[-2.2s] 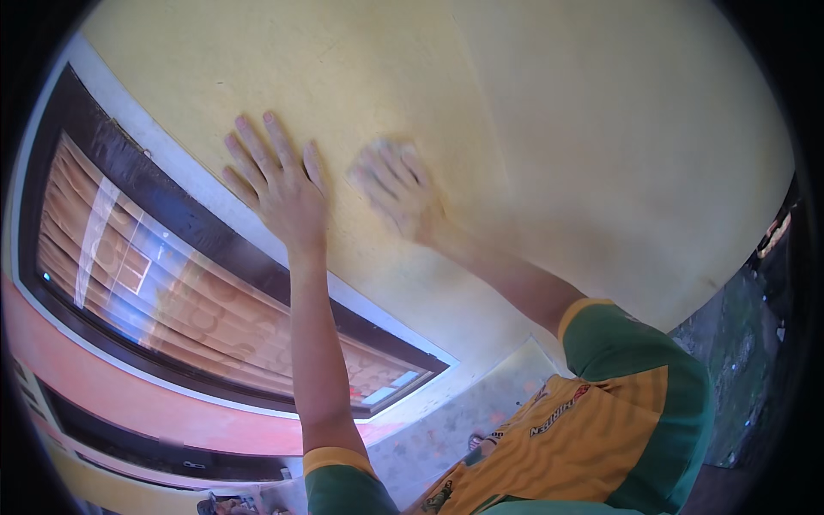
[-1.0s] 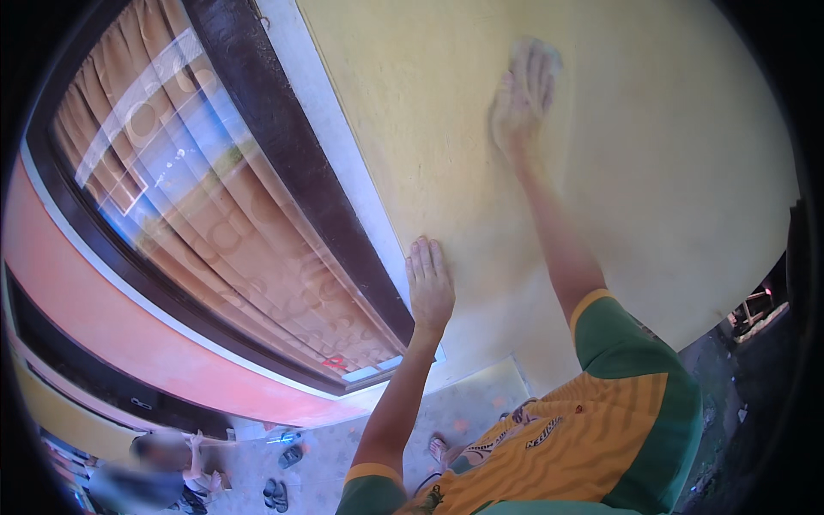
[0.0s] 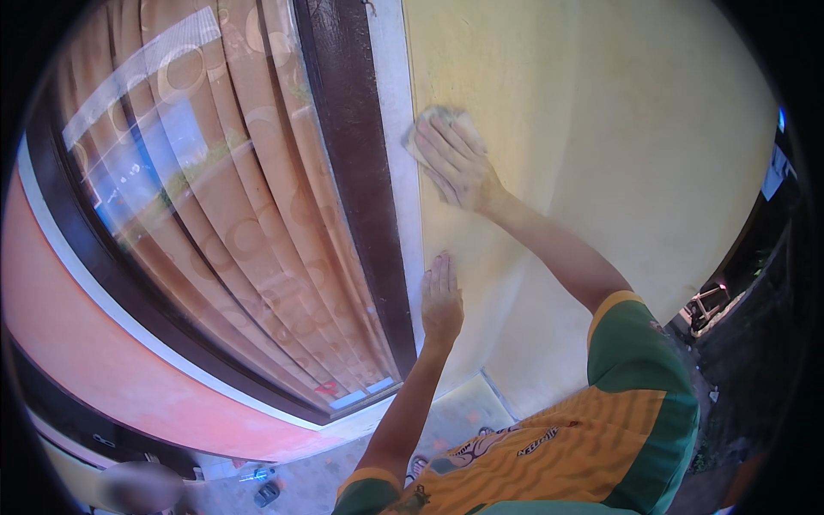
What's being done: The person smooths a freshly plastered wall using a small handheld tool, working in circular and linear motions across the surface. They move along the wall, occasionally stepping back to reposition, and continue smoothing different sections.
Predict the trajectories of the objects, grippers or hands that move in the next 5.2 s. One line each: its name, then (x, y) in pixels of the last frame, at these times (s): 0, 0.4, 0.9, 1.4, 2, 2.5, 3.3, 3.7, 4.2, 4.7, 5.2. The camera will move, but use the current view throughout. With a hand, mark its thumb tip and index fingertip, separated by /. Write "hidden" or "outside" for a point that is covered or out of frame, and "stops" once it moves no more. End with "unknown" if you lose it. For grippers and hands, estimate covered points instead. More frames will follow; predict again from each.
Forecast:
small worn sandpaper pad: (443, 139) (433, 109) (493, 17) (473, 92) (477, 189) (497, 194) (484, 225) (490, 129) (482, 118) (485, 88) (519, 14)
left hand: (460, 290)/(447, 258) (458, 294)/(446, 259) (467, 292)/(453, 256) (454, 262)/(431, 225) (475, 15)/outside unknown
right hand: (437, 156)/(427, 125) (440, 121)/(426, 93) (471, 57)/(469, 23) (460, 120)/(460, 89) (472, 213)/(467, 194) (490, 212)/(489, 193) (472, 247)/(473, 224) (474, 157)/(481, 125) (472, 150)/(474, 118) (479, 107)/(482, 73) (504, 30)/(507, 1)

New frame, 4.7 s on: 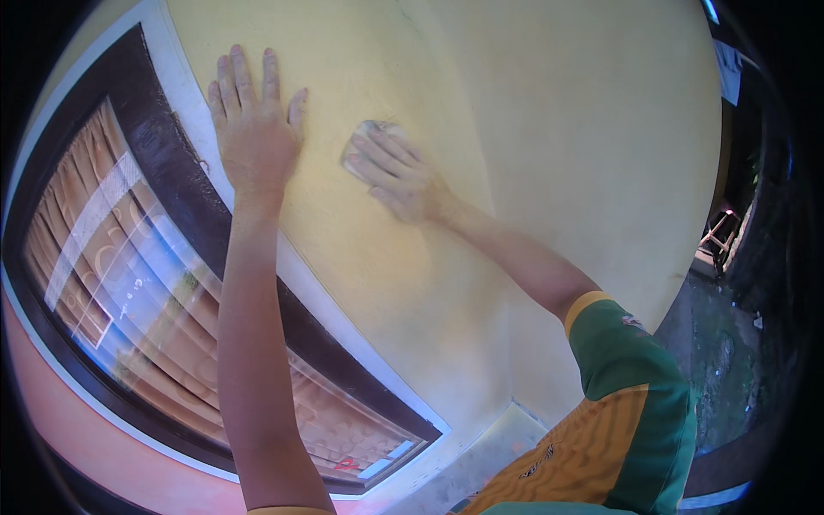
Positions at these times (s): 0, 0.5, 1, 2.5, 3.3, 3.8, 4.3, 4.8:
small worn sandpaper pad: (372, 148) (370, 52) outside (227, 4) outside outside outside outside
left hand: (300, 88)/(270, 51) (296, 100)/(262, 65) (327, 92)/(278, 58) (319, 141)/(246, 125) (321, 140)/(253, 117) unknown
right hand: (375, 170)/(362, 135) (365, 78)/(352, 46) outside (231, 31)/(204, 22) (211, 19)/(190, 1) outside outside outside

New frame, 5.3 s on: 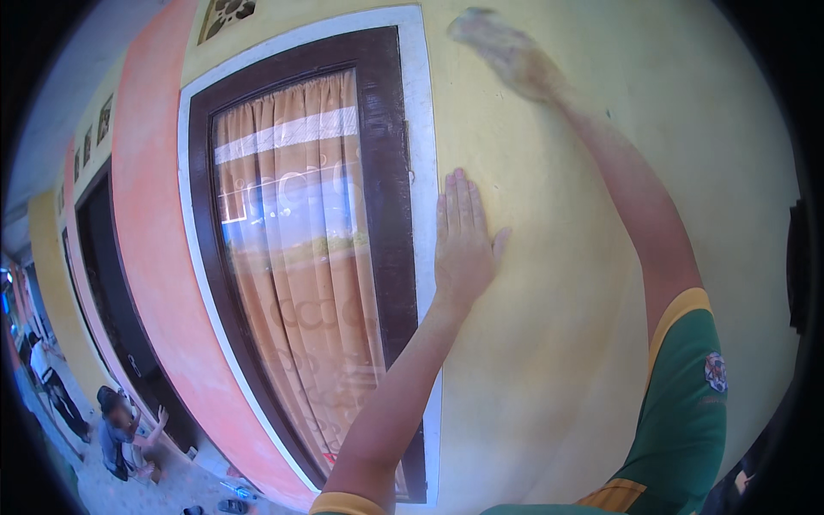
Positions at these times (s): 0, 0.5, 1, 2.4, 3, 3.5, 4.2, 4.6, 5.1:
small worn sandpaper pad: (476, 27) (550, 11) (488, 78) (519, 98) (464, 171) (481, 235) (463, 107) (476, 130) (462, 50)
right hand: (476, 50)/(455, 32) (537, 11)/outside (491, 107)/(467, 87) (515, 119)/(500, 91) (463, 200)/(442, 178) (479, 263)/(459, 240) (563, 272)/(589, 241) (566, 280)/(590, 250) (571, 308)/(595, 278)

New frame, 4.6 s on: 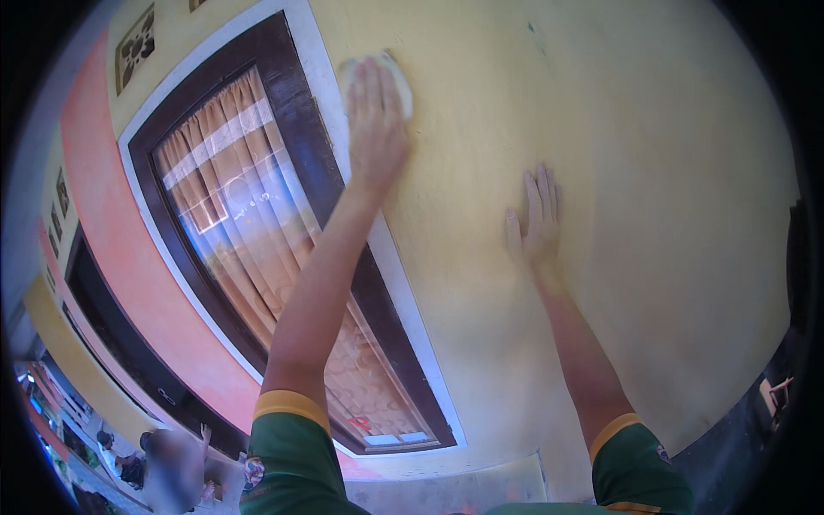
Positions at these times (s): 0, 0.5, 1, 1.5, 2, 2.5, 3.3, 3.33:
small worn sandpaper pad: (377, 85) (344, 12) outside outside (482, 17) (453, 31) (543, 116) (552, 131)
left hand: (388, 107)/(374, 66) (384, 24)/outside outside outside (498, 45)/(506, 17) (476, 52)/(481, 23) (556, 132)/(563, 100) (557, 167)/(569, 139)
right hand: (513, 207)/(531, 172) (523, 235)/(542, 201) (524, 235)/(532, 205) (513, 237)/(518, 208) (500, 301)/(510, 272) (544, 413)/(539, 406) unknown

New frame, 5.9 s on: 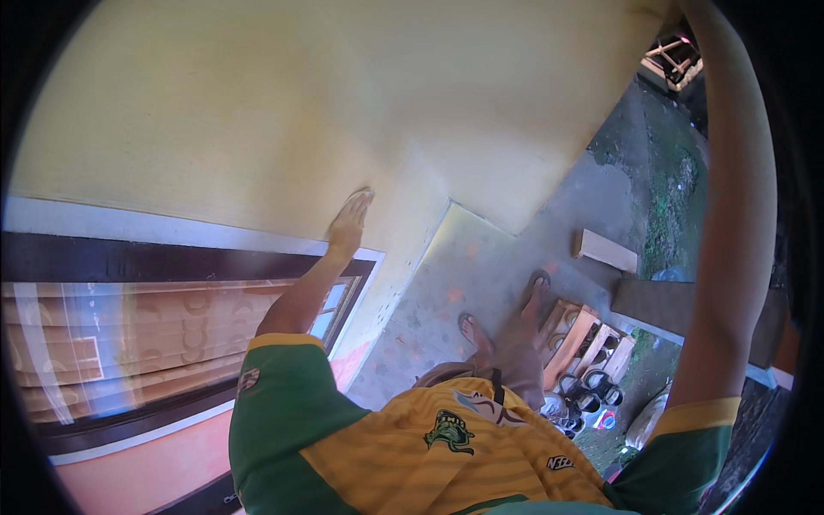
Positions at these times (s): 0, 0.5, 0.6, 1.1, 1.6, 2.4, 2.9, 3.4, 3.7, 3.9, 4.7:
small worn sandpaper pad: (362, 200) (361, 228) (364, 284) (383, 363) (403, 217) hidden hidden hidden hidden hidden outside
left hand: (357, 214)/(365, 193) (362, 239)/(364, 226) (386, 289)/(384, 283) (397, 356)/(395, 354) (409, 215)/(399, 195) (474, 103)/(448, 86) (458, 194)/(438, 191) (498, 254)/(484, 260) (574, 247)/(566, 256) (589, 233)/(581, 241) outside

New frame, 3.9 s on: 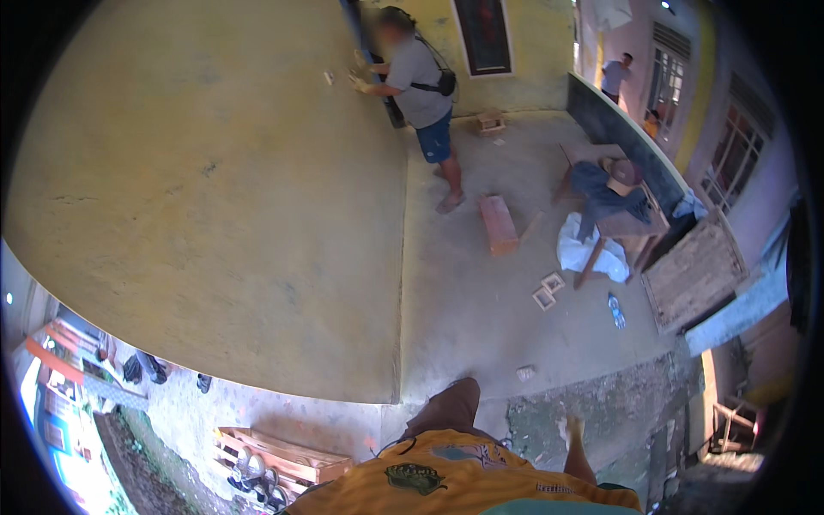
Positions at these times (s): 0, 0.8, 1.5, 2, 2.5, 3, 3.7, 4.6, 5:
small worn sandpaper pad: hidden (184, 216) (222, 154) hidden hidden hidden hidden (349, 229) (396, 209)
left hand: (348, 446)/(344, 444) (207, 217)/(187, 205) (225, 151)/(209, 145) (241, 147)/(228, 143) (250, 146)/(237, 141) (260, 152)/(248, 148) (266, 161)/(252, 155) (356, 228)/(351, 226) (391, 203)/(395, 205)
right hand: (560, 414)/(556, 416) (558, 318)/(559, 319) (404, 171)/(406, 171) (332, 120)/(344, 112) (327, 114)/(337, 107) (438, 197)/(443, 197) (424, 208)/(423, 209) (484, 229)/(487, 235) (401, 199)/(398, 208)

